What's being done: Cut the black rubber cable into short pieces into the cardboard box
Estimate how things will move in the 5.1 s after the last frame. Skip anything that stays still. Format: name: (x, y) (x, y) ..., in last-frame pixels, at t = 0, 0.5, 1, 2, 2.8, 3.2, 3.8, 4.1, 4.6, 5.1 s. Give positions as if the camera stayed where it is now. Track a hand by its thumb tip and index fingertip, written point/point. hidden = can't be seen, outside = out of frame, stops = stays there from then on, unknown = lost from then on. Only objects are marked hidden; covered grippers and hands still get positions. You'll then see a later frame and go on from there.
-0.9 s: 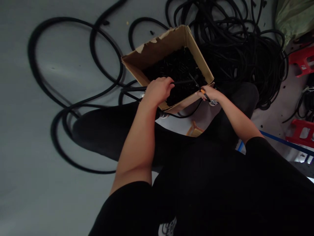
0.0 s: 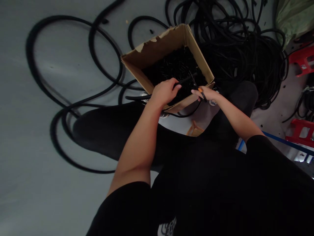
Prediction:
left hand: (179, 86)/(179, 84) (176, 84)/(176, 81) (174, 85)/(176, 81) (176, 87)/(175, 81) (175, 87)/(177, 82) (176, 84)/(175, 79) (180, 85)/(178, 80) (181, 86)/(180, 81) (177, 83)/(175, 76) (178, 84)/(176, 77)

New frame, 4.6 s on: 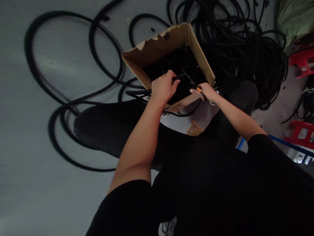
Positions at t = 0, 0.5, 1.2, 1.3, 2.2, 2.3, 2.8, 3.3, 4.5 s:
long black rubber cable: (179, 77) (180, 78) (182, 80) (182, 81) (182, 85) (182, 87) (181, 85) (178, 83) (183, 82)
left hand: (178, 82)/(175, 75) (179, 83)/(177, 76) (182, 86)/(180, 77) (183, 86)/(180, 77) (177, 89)/(180, 87) (177, 89)/(180, 88) (176, 87)/(180, 87) (174, 85)/(175, 83) (180, 85)/(180, 84)
right hand: (187, 93)/(198, 93) (188, 94)/(197, 94) (184, 98)/(193, 97) (184, 98)/(192, 97) (189, 97)/(196, 98) (190, 97)/(196, 98) (185, 93)/(196, 94) (188, 98)/(198, 95) (182, 99)/(194, 100)

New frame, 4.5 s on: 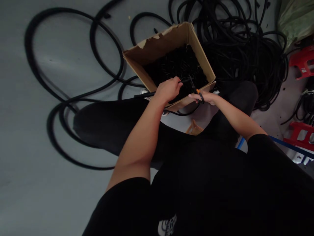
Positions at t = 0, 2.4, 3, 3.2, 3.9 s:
long black rubber cable: (184, 81) (180, 83) (181, 77) (182, 78) (180, 76)
left hand: (180, 84)/(181, 83) (178, 87)/(177, 82) (179, 80)/(179, 76) (181, 81)/(181, 76) (179, 79)/(179, 73)

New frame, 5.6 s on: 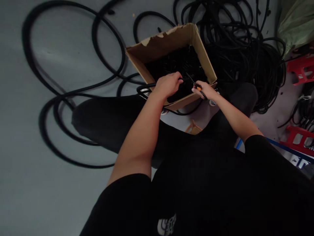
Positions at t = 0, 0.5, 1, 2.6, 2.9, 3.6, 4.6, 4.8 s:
left hand: (181, 82)/(183, 78) (182, 84)/(183, 80) (182, 79)/(182, 73) (184, 82)/(185, 80) stops

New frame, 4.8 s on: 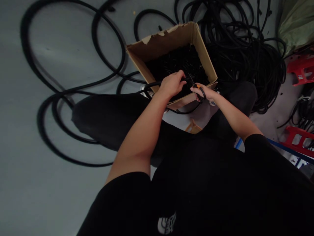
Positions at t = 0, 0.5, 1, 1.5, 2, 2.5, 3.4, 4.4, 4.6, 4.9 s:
left hand: (185, 83)/(186, 75) (185, 83)/(187, 79) (186, 80)/(186, 81) (183, 77)/(182, 73) (186, 83)/(187, 75) (184, 82)/(183, 74) (186, 82)/(185, 76) (185, 83)/(183, 74) (183, 82)/(183, 75) (185, 84)/(186, 81)
right hand: (184, 88)/(192, 89) (185, 90)/(193, 89) (185, 90)/(194, 88) (185, 90)/(193, 88) (184, 92)/(191, 88) (185, 90)/(193, 89) (185, 94)/(192, 91) (187, 92)/(195, 89) (187, 92)/(195, 89) (189, 93)/(197, 90)

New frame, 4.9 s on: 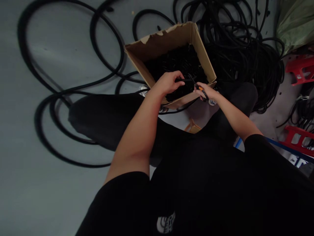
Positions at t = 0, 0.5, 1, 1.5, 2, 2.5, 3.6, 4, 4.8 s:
left hand: (184, 84)/(184, 80) (185, 82)/(186, 76) (187, 84)/(188, 80) (183, 81)/(183, 74) (182, 84)/(182, 77) (185, 84)/(184, 75) (186, 84)/(186, 75) (184, 81)/(184, 74) (186, 82)/(189, 80)
right hand: (188, 92)/(195, 89) (189, 93)/(193, 89) (186, 93)/(192, 89) (185, 91)/(193, 90) (187, 93)/(194, 91) (184, 92)/(188, 90) (182, 93)/(190, 90) (183, 92)/(192, 89) (184, 89)/(192, 86)

